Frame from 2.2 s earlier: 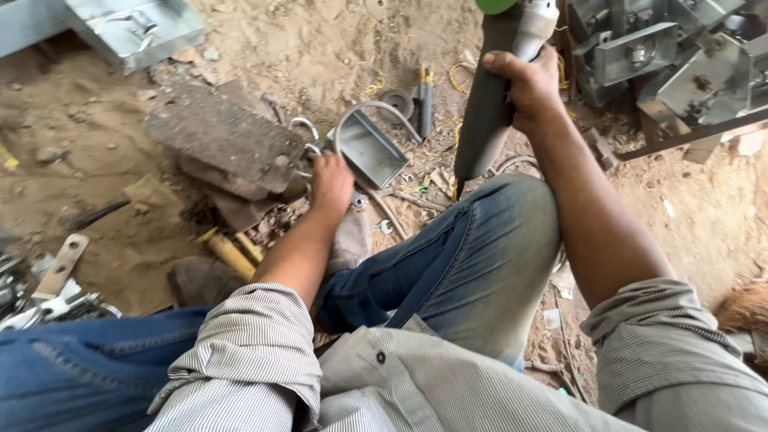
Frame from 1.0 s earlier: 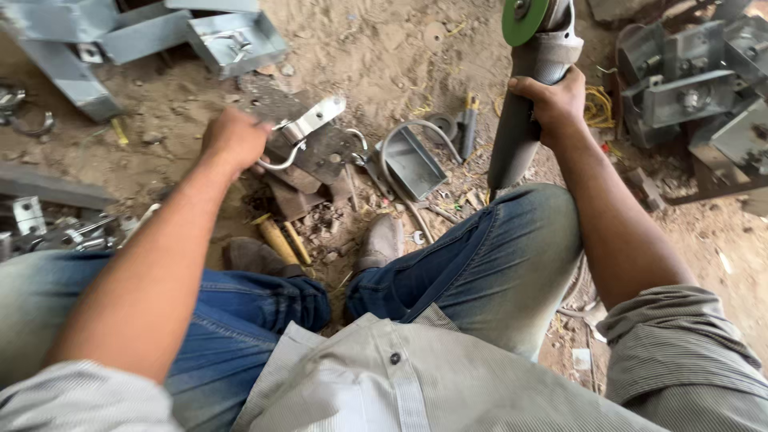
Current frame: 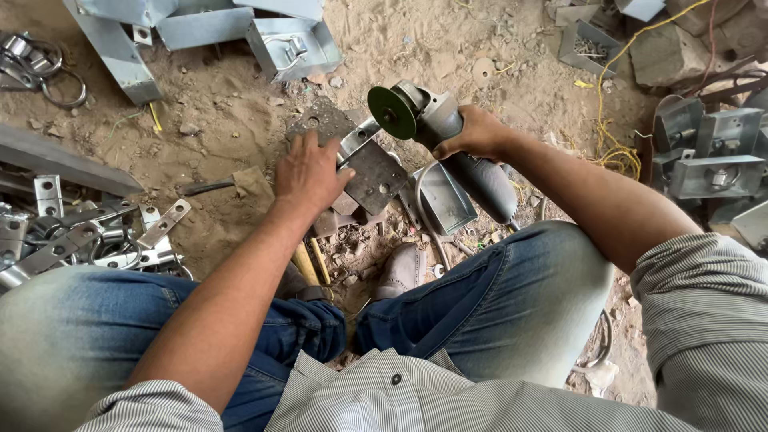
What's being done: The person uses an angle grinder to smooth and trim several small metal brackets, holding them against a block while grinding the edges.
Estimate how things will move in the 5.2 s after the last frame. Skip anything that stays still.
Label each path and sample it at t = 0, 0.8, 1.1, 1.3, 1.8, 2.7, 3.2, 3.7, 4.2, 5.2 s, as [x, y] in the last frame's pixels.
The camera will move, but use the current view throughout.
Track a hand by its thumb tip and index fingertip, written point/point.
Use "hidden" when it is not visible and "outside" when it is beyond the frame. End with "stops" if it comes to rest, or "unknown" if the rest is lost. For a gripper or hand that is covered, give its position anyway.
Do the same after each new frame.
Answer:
angle grinder with green disc: [449, 142] [443, 144] [443, 142] [443, 143] [443, 143] [446, 145] [447, 144] [442, 140] [433, 135] [431, 132]
right hand: [441, 156]/[447, 127] [435, 161]/[441, 133] [434, 161]/[439, 134] [436, 161]/[441, 134] [434, 164]/[441, 134] [437, 162]/[450, 133] [436, 162]/[450, 130] [432, 159]/[448, 125] [424, 151]/[440, 119] [425, 152]/[434, 123]

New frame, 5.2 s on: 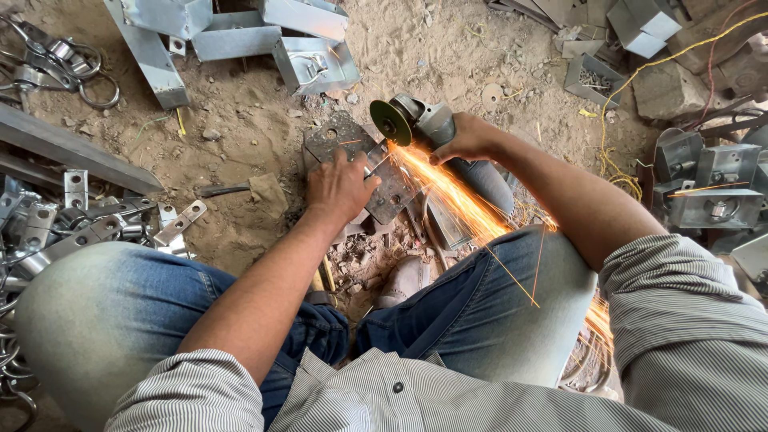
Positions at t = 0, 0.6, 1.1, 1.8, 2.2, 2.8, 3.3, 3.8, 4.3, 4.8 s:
angle grinder with green disc: [445, 144] [452, 149] [460, 154] [470, 160] [473, 151] [459, 155] [459, 157] [463, 148] [457, 159] [457, 159]
left hand: [377, 182]/[358, 162] [383, 183]/[363, 163] [381, 182]/[363, 159] [374, 183]/[361, 158] [364, 177]/[344, 177] [355, 171]/[355, 181] [359, 176]/[359, 182] [359, 176]/[355, 174] [366, 182]/[355, 154] [370, 181]/[358, 157]
right hand: [438, 162]/[448, 136] [442, 168]/[460, 138] [450, 174]/[459, 153] [464, 181]/[468, 154] [465, 167]/[475, 146] [452, 173]/[456, 153] [448, 174]/[459, 152] [454, 164]/[460, 136] [451, 176]/[461, 155] [449, 176]/[458, 151]

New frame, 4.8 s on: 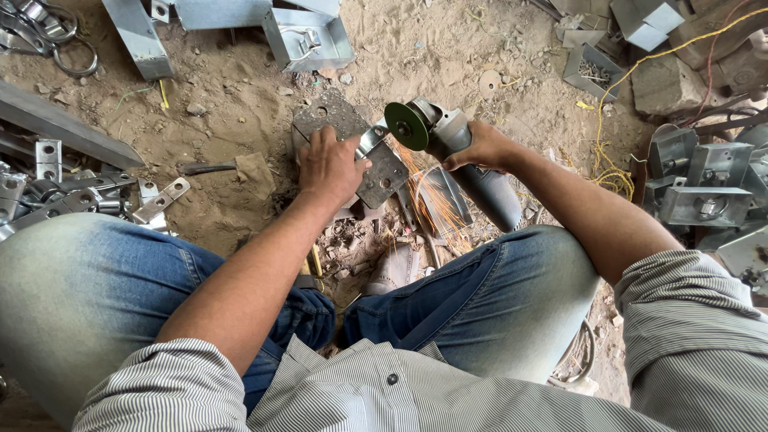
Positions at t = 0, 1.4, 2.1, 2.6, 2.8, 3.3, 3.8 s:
right hand: [450, 168]/[459, 143] [446, 160]/[458, 134] [445, 158]/[455, 130] [446, 153]/[455, 128] [449, 158]/[462, 134] [455, 168]/[469, 146] [456, 170]/[468, 145]

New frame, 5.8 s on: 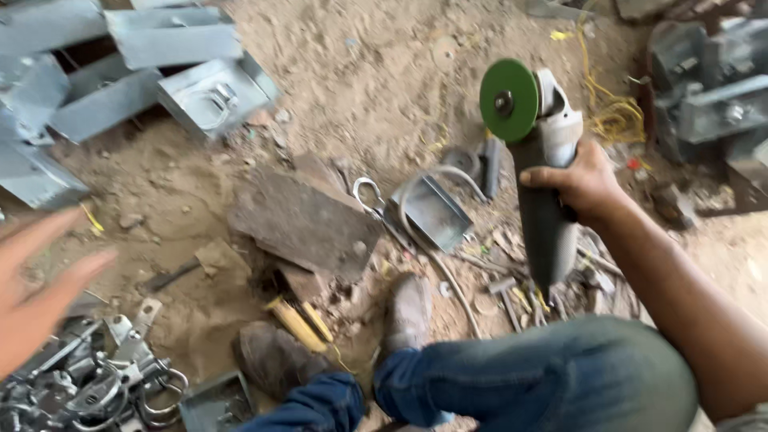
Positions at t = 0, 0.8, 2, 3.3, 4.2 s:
angle grinder with green disc: [542, 162] [563, 174] [555, 172] [453, 216] [453, 213]
steel bracket with ring clamp: [379, 212] [391, 219] [337, 230] [354, 255] [355, 259]
left hand: [168, 253]/[154, 200] [371, 221]/[360, 207] [301, 230]/[310, 235] [358, 262]/[330, 234] [361, 265]/[331, 236]
right hand: [529, 186]/[537, 163] [541, 184]/[562, 154] [536, 178]/[549, 153] [449, 238]/[452, 201] [447, 235]/[455, 192]

